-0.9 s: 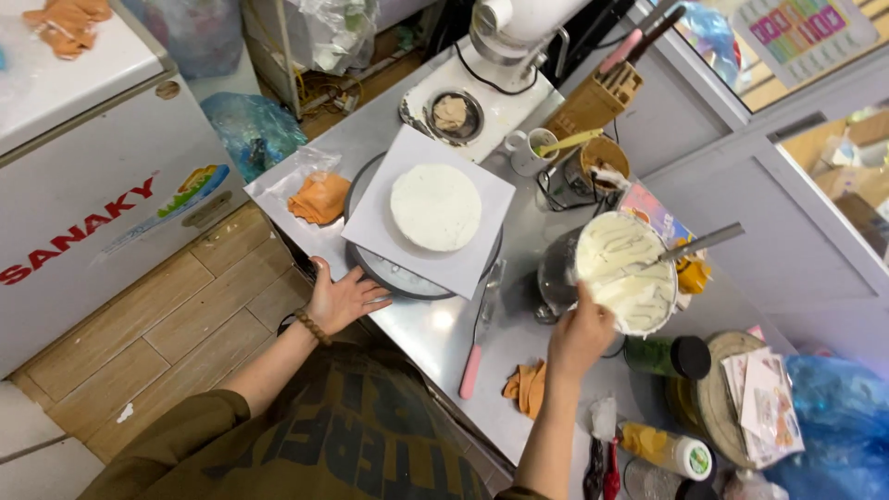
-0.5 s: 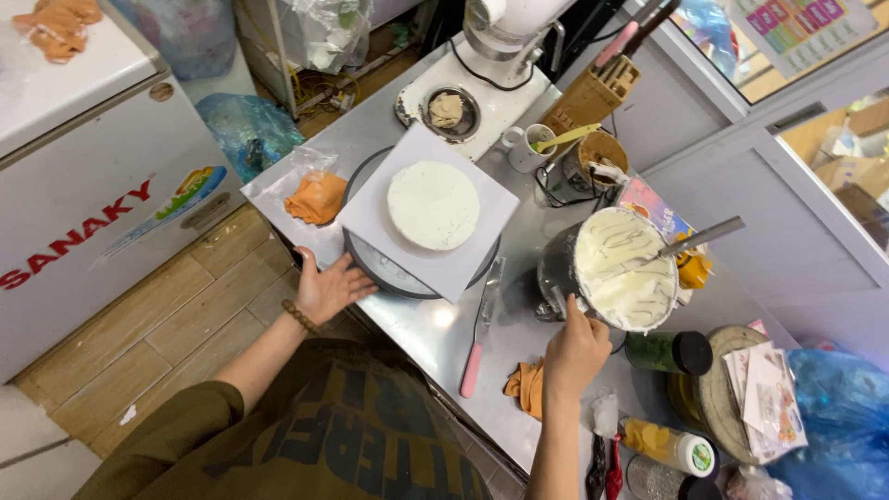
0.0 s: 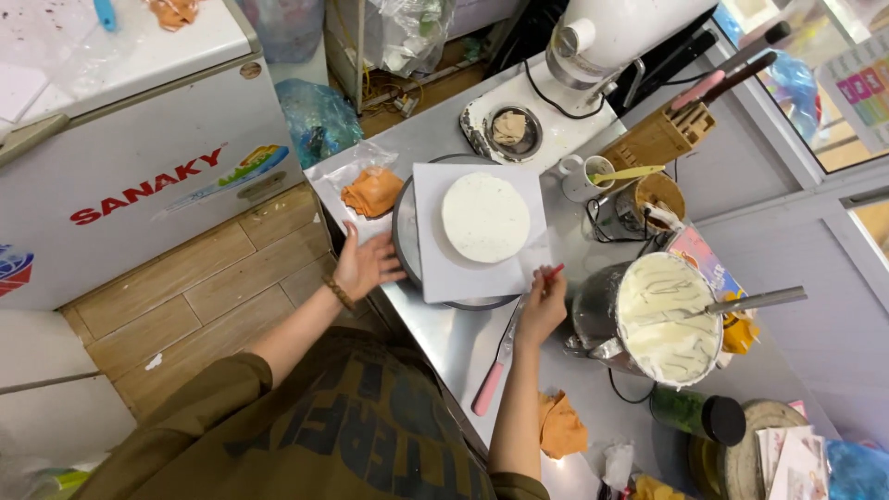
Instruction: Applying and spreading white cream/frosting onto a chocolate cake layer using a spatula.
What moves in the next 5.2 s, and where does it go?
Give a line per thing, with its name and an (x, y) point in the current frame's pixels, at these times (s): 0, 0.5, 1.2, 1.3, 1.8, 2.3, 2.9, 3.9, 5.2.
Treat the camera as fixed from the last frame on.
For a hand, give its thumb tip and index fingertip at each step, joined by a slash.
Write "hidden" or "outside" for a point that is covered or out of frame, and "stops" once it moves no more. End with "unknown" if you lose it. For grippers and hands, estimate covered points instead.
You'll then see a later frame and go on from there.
small clear plastic scraper: (538, 261) (504, 276) (497, 277) (498, 276) (532, 208) (488, 237) (482, 220) (485, 214) (572, 378)
left hand: (343, 222)/(397, 233) (342, 222)/(394, 226) (374, 244)/(419, 274) (346, 223)/(395, 237) (370, 256)/(425, 287) (355, 254)/(413, 280) (352, 249)/(397, 273) (336, 229)/(385, 244) (391, 247)/(388, 237)
right hand: (541, 276)/(545, 271) (492, 293)/(495, 289) (483, 291)/(488, 288) (482, 294)/(485, 290) (549, 227)/(550, 220) (500, 249)/(491, 234) (497, 230)/(482, 213) (506, 225)/(482, 216) (582, 399)/(613, 397)

